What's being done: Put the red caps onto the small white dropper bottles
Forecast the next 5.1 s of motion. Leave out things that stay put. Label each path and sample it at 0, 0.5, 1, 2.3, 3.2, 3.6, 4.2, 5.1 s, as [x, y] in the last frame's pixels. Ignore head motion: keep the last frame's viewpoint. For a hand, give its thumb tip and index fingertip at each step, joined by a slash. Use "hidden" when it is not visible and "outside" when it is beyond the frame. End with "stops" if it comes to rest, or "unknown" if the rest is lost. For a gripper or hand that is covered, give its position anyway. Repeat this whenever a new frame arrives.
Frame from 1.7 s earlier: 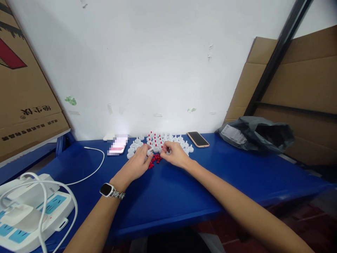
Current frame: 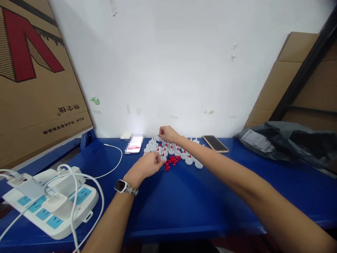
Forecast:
white dropper bottle top: hidden hidden [157, 150] [174, 155] [175, 155] [165, 138] [159, 140] hidden
small red cap: hidden hidden hidden [176, 147] [175, 150] [165, 132] [159, 133] hidden
left hand: [165, 161]/[159, 165] [163, 166]/[161, 165] [161, 149]/[160, 144] [179, 158]/[175, 159] [180, 160]/[178, 157] [163, 157]/[158, 162] [163, 162]/[158, 167] [172, 156]/[170, 148]
right hand: [160, 135]/[160, 136] [156, 136]/[157, 134] [163, 134]/[165, 136] [178, 146]/[177, 148] [178, 151]/[183, 151] [166, 129]/[165, 130] [158, 135]/[158, 135] [174, 145]/[173, 151]

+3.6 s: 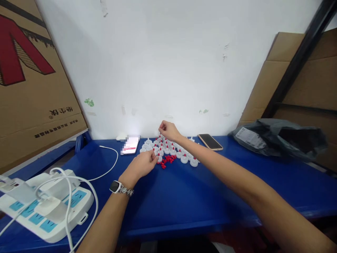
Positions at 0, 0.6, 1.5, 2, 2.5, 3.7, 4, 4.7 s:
white dropper bottle top: hidden hidden [163, 152] [162, 154] [164, 154] [169, 154] [167, 135] [157, 137]
small red cap: hidden hidden hidden hidden [173, 147] [171, 148] [169, 131] [157, 130]
left hand: [158, 157]/[154, 162] [159, 162]/[154, 167] [167, 156]/[166, 148] [166, 158]/[166, 152] [168, 158]/[167, 152] [175, 158]/[174, 148] [163, 156]/[160, 157] [154, 160]/[153, 163]
right hand: [161, 129]/[160, 130] [154, 135]/[154, 135] [168, 145]/[168, 151] [172, 163]/[173, 163] [174, 149]/[174, 152] [171, 148]/[177, 151] [168, 131]/[171, 133] [158, 132]/[156, 132]

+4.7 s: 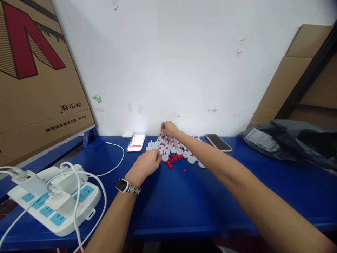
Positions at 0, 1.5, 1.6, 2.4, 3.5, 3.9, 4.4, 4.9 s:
white dropper bottle top: hidden hidden [165, 146] [172, 153] [175, 151] [159, 136] [156, 141] hidden
small red cap: hidden hidden hidden [184, 150] [177, 145] [160, 132] [156, 134] hidden
left hand: [161, 158]/[160, 161] [163, 147]/[159, 138] [170, 150]/[166, 138] [176, 157]/[175, 152] [180, 157]/[176, 141] [157, 155]/[155, 159] [156, 157]/[155, 161] [162, 147]/[155, 142]
right hand: [165, 130]/[162, 131] [165, 137]/[166, 137] [169, 141]/[171, 142] [182, 153]/[183, 154] [178, 144]/[184, 147] [161, 133]/[161, 134] [155, 138]/[155, 138] [158, 139]/[161, 142]

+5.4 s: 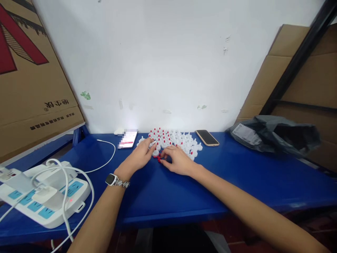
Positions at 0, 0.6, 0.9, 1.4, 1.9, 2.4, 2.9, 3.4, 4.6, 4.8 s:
white dropper bottle top: [152, 144] [155, 146] [158, 146] [161, 147] [161, 148] [163, 149] [161, 149] [162, 137] [145, 135] hidden
small red cap: hidden hidden [167, 142] [166, 141] [169, 141] [168, 144] [165, 146] [163, 133] [146, 130] hidden
left hand: [157, 145]/[155, 147] [158, 147]/[157, 149] [162, 149]/[160, 148] [166, 150]/[165, 149] [166, 150]/[165, 149] [169, 151]/[168, 150] [167, 152]/[166, 151] [156, 149]/[154, 142] [147, 146]/[145, 145] [155, 144]/[150, 136]
right hand: [161, 160]/[162, 159] [164, 157]/[164, 158] [166, 143]/[167, 145] [167, 142]/[168, 142] [167, 141]/[170, 143] [168, 143]/[172, 146] [166, 146]/[171, 148] [164, 134]/[168, 136] [145, 132]/[147, 133] [153, 136]/[157, 140]

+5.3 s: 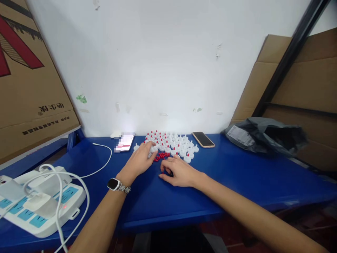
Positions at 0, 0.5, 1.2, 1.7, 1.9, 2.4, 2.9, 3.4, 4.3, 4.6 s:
white dropper bottle top: [154, 148] [154, 149] [154, 149] [157, 150] [158, 150] [159, 152] [152, 136] [143, 137] hidden hidden
small red cap: hidden hidden [164, 157] [161, 144] [161, 145] [161, 147] [151, 131] [142, 132] hidden hidden
left hand: [157, 151]/[156, 146] [158, 152]/[156, 148] [158, 152]/[157, 147] [161, 153]/[161, 149] [162, 153]/[161, 149] [161, 155]/[161, 153] [142, 146]/[141, 146] [138, 154]/[135, 151] [143, 157]/[142, 153] [146, 153]/[143, 151]
right hand: [161, 177]/[164, 173] [165, 165]/[164, 167] [165, 158]/[165, 159] [159, 143]/[162, 146] [161, 144]/[165, 146] [162, 148]/[167, 149] [155, 132]/[157, 133] [143, 132]/[141, 133] [146, 139]/[145, 138] [149, 138]/[149, 138]

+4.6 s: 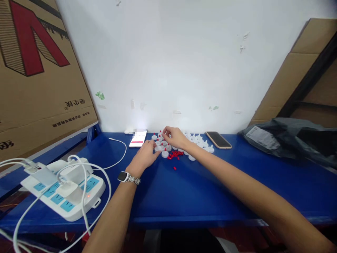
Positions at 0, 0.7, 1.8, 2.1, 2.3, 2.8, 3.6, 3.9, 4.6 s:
white dropper bottle top: [157, 148] [169, 148] [178, 147] [178, 146] [179, 147] [177, 147] [157, 134] [156, 132] hidden
white dropper bottle top: hidden hidden hidden hidden hidden hidden hidden [156, 148] [170, 148]
small red cap: hidden [176, 157] [183, 140] [182, 142] [183, 142] [178, 141] [157, 128] [157, 127] hidden
left hand: [160, 150]/[157, 148] [174, 149]/[174, 149] [180, 147]/[181, 149] [180, 146]/[181, 150] [180, 145]/[180, 152] [174, 142]/[175, 147] [155, 149]/[158, 144] [157, 148]/[158, 148] [175, 148]/[174, 152]
right hand: [163, 135]/[163, 135] [178, 159]/[178, 161] [185, 139]/[185, 142] [184, 141]/[188, 145] [185, 141]/[189, 146] [178, 141]/[183, 143] [158, 130]/[156, 130] [156, 130]/[155, 129] [179, 158]/[180, 157]

